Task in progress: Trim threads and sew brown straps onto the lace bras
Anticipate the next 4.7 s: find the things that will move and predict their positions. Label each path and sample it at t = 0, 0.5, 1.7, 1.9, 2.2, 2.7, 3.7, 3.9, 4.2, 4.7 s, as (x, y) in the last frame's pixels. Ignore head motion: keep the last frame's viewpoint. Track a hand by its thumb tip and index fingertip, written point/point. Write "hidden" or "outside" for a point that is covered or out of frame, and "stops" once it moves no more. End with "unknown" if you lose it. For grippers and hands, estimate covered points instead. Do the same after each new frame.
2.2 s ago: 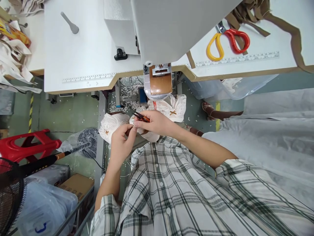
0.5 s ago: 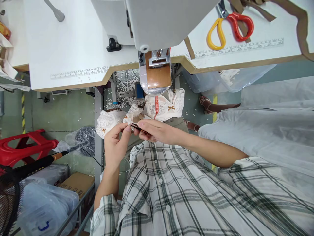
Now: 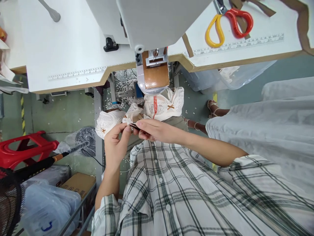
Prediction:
white lace bra with brown bows: (141, 111) (142, 111) (144, 111) (144, 111) (144, 111) (148, 109) (150, 115) (154, 110) (150, 113) (152, 113)
small thread snips on a red cord: (137, 128) (138, 128) (142, 131) (145, 129) (145, 126) (141, 122) (161, 126) (157, 123) (163, 120) (156, 127)
left hand: (130, 127)/(133, 127) (132, 128)/(135, 129) (136, 130)/(137, 131) (136, 130)/(138, 129) (133, 130)/(136, 128) (134, 130)/(131, 127) (139, 120)/(140, 123) (143, 120)/(142, 125) (140, 116)/(143, 120) (139, 119)/(143, 127)
right hand: (135, 122)/(136, 135) (135, 122)/(138, 134) (135, 127)/(142, 134) (141, 122)/(144, 134) (143, 134)/(138, 125) (137, 135)/(134, 125) (150, 127)/(152, 124) (146, 124)/(147, 122) (151, 122)/(153, 118) (148, 128)/(151, 132)

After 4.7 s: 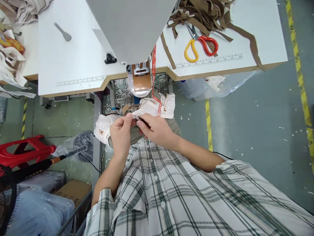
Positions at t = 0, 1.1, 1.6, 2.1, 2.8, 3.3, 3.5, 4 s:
white lace bra with brown bows: (141, 111) (143, 109) (143, 107) (144, 106) (145, 105) (146, 114) (151, 112) (187, 134)
small thread snips on a red cord: (144, 122) (146, 120) (145, 118) (146, 112) (147, 117) (171, 96) hidden hidden
left hand: (130, 114)/(134, 122) (133, 114)/(136, 122) (134, 113)/(138, 121) (135, 113)/(139, 121) (137, 112)/(140, 120) (131, 112)/(131, 124) (137, 99)/(131, 118) (197, 106)/(182, 117)
right hand: (138, 122)/(141, 127) (138, 120)/(143, 126) (139, 117)/(141, 117) (140, 117)/(147, 120) (141, 117)/(141, 117) (164, 100)/(166, 95) (167, 105)/(167, 93) (204, 86)/(189, 99)

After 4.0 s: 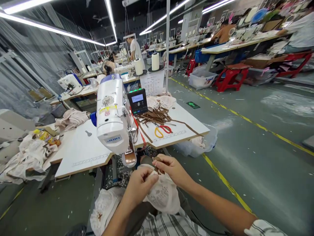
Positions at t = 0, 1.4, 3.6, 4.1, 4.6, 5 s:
white lace bra with brown bows: (158, 191) (151, 186) (139, 163) (135, 163) (133, 165) (134, 165)
left hand: (156, 171)/(154, 179) (145, 170)/(144, 181) (137, 165)/(135, 154) (129, 163)/(125, 158) unknown
right hand: (154, 162)/(154, 167) (145, 169)/(139, 170) unknown

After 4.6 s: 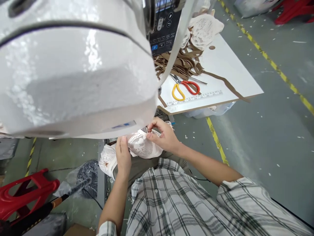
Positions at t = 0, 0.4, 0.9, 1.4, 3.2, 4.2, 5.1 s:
white lace bra with brown bows: (140, 146) (140, 144) (162, 157) (170, 154) hidden (141, 162) (139, 156)
scissors with red and yellow handles: hidden hidden hidden hidden (180, 85) (187, 159) (157, 164)
right hand: (145, 134)/(149, 131) (142, 138)/(148, 130) (158, 149)/(155, 146) (178, 157)/(178, 163) (183, 85)/(186, 80) (189, 167)/(178, 146) (161, 173)/(150, 156)

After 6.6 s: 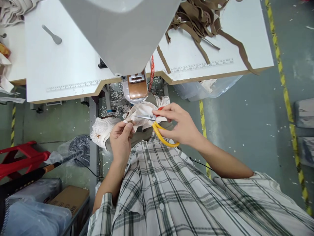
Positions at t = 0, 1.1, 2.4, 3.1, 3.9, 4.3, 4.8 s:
scissors with red and yellow handles: (159, 123) (150, 125) (152, 126) (151, 125) (181, 98) (188, 46) (189, 48)
left hand: (132, 123)/(130, 123) (130, 125)/(128, 122) (131, 122)/(130, 121) (132, 123)/(130, 121) (128, 125)/(126, 123) (121, 128)/(118, 129) (120, 112)/(118, 110)
right hand: (156, 127)/(151, 114) (149, 130)/(143, 118) (152, 130)/(146, 117) (150, 129)/(144, 116) (177, 103)/(174, 90) (189, 50)/(193, 34) (158, 74)/(156, 76)

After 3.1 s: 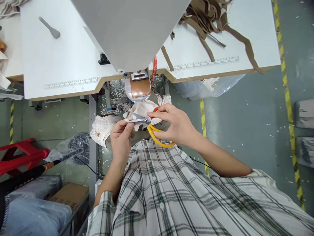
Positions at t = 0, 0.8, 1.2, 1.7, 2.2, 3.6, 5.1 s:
small thread snips on a red cord: hidden hidden hidden hidden (203, 102) (144, 118) (208, 82)
scissors with red and yellow handles: (153, 124) (184, 96) (195, 39) (194, 43) stops
left hand: (133, 122)/(131, 119) (129, 124)/(127, 121) (122, 126)/(119, 128) (121, 110)/(119, 108) (121, 113)/(121, 113) (127, 120)/(127, 117) (124, 120)/(124, 120)
right hand: (151, 128)/(146, 115) (180, 102)/(178, 88) (194, 45)/(199, 28) (161, 71)/(158, 72) (189, 95)/(183, 94) (136, 122)/(140, 122) (197, 84)/(206, 90)

